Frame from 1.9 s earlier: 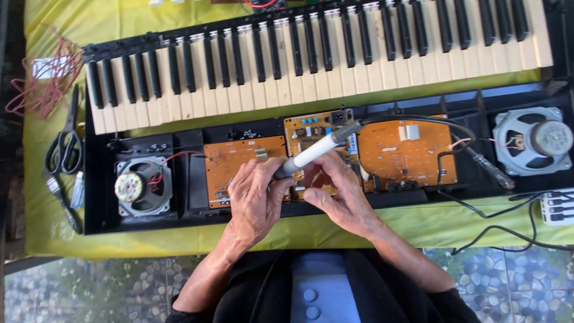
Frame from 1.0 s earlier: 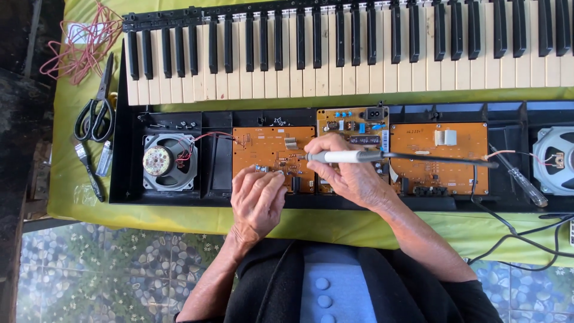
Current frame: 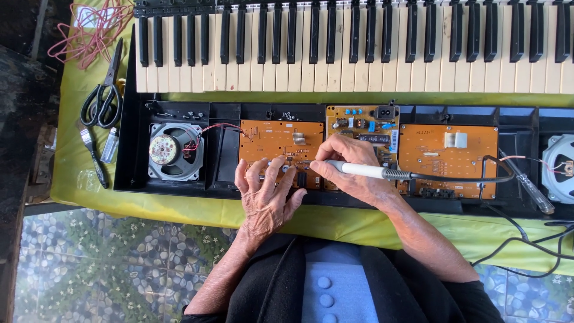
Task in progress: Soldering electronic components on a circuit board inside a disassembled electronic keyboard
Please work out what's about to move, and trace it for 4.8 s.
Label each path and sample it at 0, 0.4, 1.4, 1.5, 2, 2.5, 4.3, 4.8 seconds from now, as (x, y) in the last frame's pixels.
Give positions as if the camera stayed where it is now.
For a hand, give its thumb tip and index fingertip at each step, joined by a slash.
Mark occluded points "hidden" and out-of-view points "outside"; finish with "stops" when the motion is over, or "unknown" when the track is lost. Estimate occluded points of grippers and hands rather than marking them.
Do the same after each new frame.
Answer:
white and grey corded soldering iron: (355, 170) (354, 163) (338, 157) (337, 157) (337, 151) (335, 151) (326, 147) (326, 145)
left hand: (303, 189)/(293, 169) (300, 186)/(291, 168) (304, 185)/(293, 164) (304, 185)/(293, 164) (305, 185)/(296, 163) (313, 163)/(312, 149) (321, 160)/(317, 142) (320, 159)/(317, 141)
right hand: (314, 162)/(321, 164) (321, 171)/(321, 160) (308, 160)/(314, 152) (308, 160)/(314, 152) (310, 157)/(313, 150) (310, 161)/(320, 150) (431, 278)/(418, 269) unknown

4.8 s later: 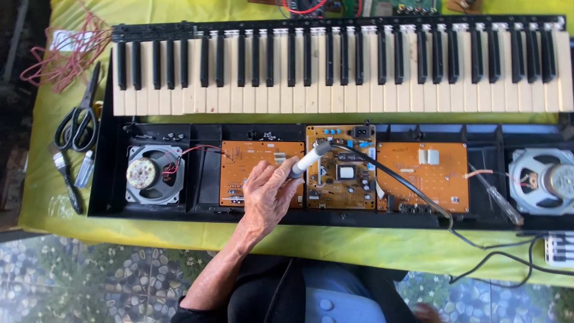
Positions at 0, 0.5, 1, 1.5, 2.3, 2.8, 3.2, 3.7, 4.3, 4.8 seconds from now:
white and grey corded soldering iron: (305, 162) (306, 164) (295, 152) (288, 158) (304, 162) (300, 170) (301, 174) (317, 179) (312, 184) (311, 186)
left hand: (300, 176)/(296, 159) (300, 178)/(293, 157) (289, 172)/(285, 158) (278, 175)/(273, 170) (279, 199)/(273, 190) stops

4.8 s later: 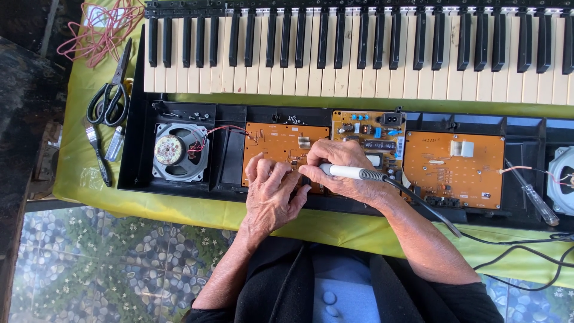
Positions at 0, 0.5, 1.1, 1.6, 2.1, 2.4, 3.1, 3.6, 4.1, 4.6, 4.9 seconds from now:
white and grey corded soldering iron: (341, 171) (340, 172) (349, 166) (464, 134) (485, 122) (479, 125) (453, 130) (442, 121) (441, 125) stops
left hand: (306, 184)/(299, 176) (305, 183)/(299, 177) (307, 184)/(301, 175) (310, 187)/(304, 176) (312, 185)/(306, 175) (325, 189)/(317, 173) (369, 205)/(355, 163) (372, 219)/(357, 167) stops
right hand: (302, 163)/(315, 172) (301, 163)/(314, 170) (309, 176)/(318, 165) (406, 142)/(404, 131) (442, 119)/(439, 117) (429, 127)/(436, 117) (407, 131)/(416, 121) (403, 125)/(411, 116) (402, 129)/(410, 120) stops

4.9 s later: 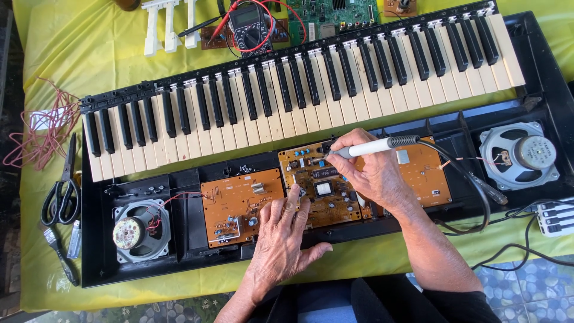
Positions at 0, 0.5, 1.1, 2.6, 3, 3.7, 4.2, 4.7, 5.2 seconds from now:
white and grey corded soldering iron: (361, 149) (360, 150) (349, 157) (340, 157) stops
right hand: (330, 158)/(334, 151) (328, 156)/(333, 150) (319, 168)/(323, 156) (313, 164)/(317, 158) (316, 161)/(320, 155) (316, 161)/(320, 155) (317, 162)/(321, 155) stops

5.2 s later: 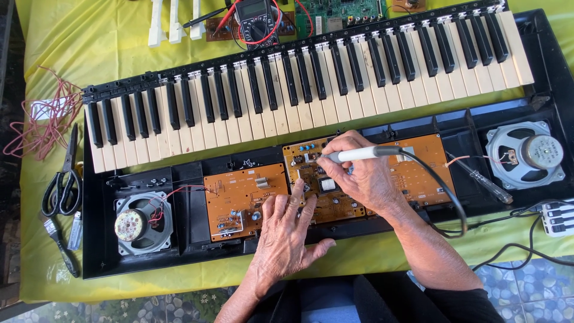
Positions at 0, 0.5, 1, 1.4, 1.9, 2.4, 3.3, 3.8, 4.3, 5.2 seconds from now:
white and grey corded soldering iron: (351, 155) (345, 162) (337, 165) (341, 171) (358, 216) (356, 214) (359, 210) (359, 209) (358, 209) (360, 204)
right hand: (321, 160)/(326, 155) (317, 166)/(321, 157) (313, 171)/(315, 159) (316, 173)/(322, 168) (330, 202)/(333, 193) (329, 196)/(331, 193) (330, 193)/(331, 192) (328, 193)/(330, 192) (327, 194)/(329, 191) (327, 192)/(331, 187)

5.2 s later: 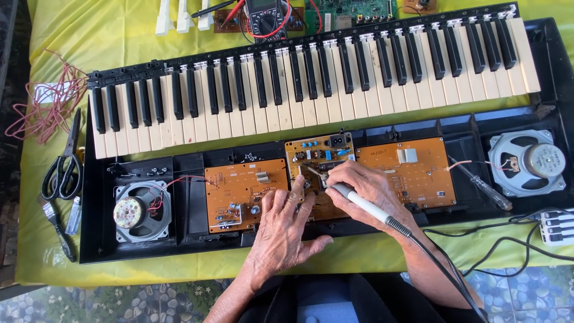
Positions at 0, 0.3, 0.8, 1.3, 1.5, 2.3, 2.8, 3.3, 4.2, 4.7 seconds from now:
white and grey corded soldering iron: (361, 203) (369, 201) (361, 207) (358, 178) (364, 164) (361, 155) (358, 157) (360, 157) (357, 159) (385, 161)
right hand: (328, 190)/(332, 184) (336, 187)/(341, 186) (332, 189)/(338, 190) (330, 171)/(336, 173) (330, 165)/(336, 167) (329, 160)/(333, 162) (326, 164)/(330, 166) (327, 161)/(331, 163) (326, 164)/(329, 163) (350, 173)/(346, 160)

